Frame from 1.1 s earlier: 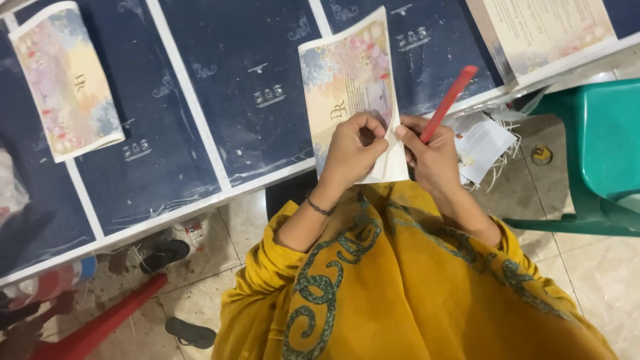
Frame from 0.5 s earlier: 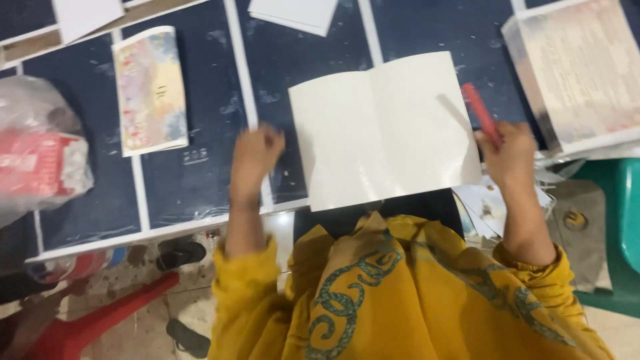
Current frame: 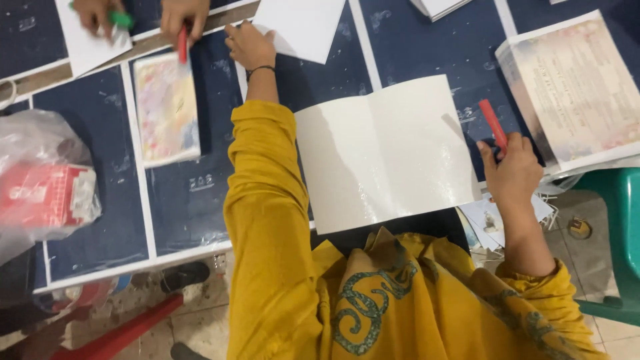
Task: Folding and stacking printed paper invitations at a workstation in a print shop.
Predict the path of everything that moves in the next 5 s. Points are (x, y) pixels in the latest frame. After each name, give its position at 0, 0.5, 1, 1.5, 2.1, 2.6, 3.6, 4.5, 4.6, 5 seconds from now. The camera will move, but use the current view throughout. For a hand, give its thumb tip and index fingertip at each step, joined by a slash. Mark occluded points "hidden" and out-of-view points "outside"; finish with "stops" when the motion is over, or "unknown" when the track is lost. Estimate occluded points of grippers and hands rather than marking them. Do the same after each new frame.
floral folded invitation card: (385, 155) (385, 155) (363, 157) (361, 158) (370, 155) (371, 154) (409, 139) (413, 143) (413, 138) (544, 103)
red folding stick: (494, 126) (519, 123) (526, 147) (493, 139) (474, 138) (460, 137) (460, 145) (451, 116) (482, 124) (484, 132)
white insert sheet: (298, 24) (336, 71) (437, 161) (426, 162) (420, 155) (414, 150) hidden hidden hidden hidden
left hand: (272, 31)/(247, 25) (310, 60)/(279, 40) (388, 188)/(384, 181) (389, 201)/(382, 194) (389, 200)/(388, 188) (347, 238)/(335, 216) (443, 240)/(446, 202) (403, 209)/(400, 189) (402, 205)/(397, 187) (399, 203)/(394, 184)
right hand: (480, 143)/(504, 151) (487, 143)/(490, 152) (477, 157)/(502, 172) (461, 159)/(486, 169) (453, 163)/(478, 161) (449, 165)/(473, 164) (444, 155)/(463, 155) (458, 141)/(471, 142) (466, 161)/(468, 152) (581, 134)/(569, 130)

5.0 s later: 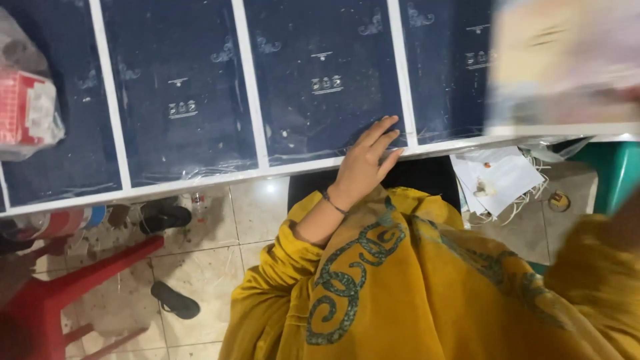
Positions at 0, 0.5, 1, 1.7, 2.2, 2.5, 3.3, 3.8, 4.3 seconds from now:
floral folded invitation card: (565, 60) (579, 66) (600, 74) stops
red folding stick: (503, 82) (505, 95) (507, 110) (497, 133) (494, 137) (494, 138) (525, 113) (517, 95) (549, 127)
floral folded invitation card: hidden (106, 72) (102, 29) (432, 97) (426, 101) (424, 102) (432, 104) (389, 98) (389, 98)
left hand: (401, 151)/(398, 130) (306, 86)/(300, 78) (128, 43)/(127, 28) (400, 132)/(400, 118) (464, 164)/(443, 158) (461, 165)/(447, 157) (382, 142)/(383, 133) (297, 66)/(300, 75) unknown

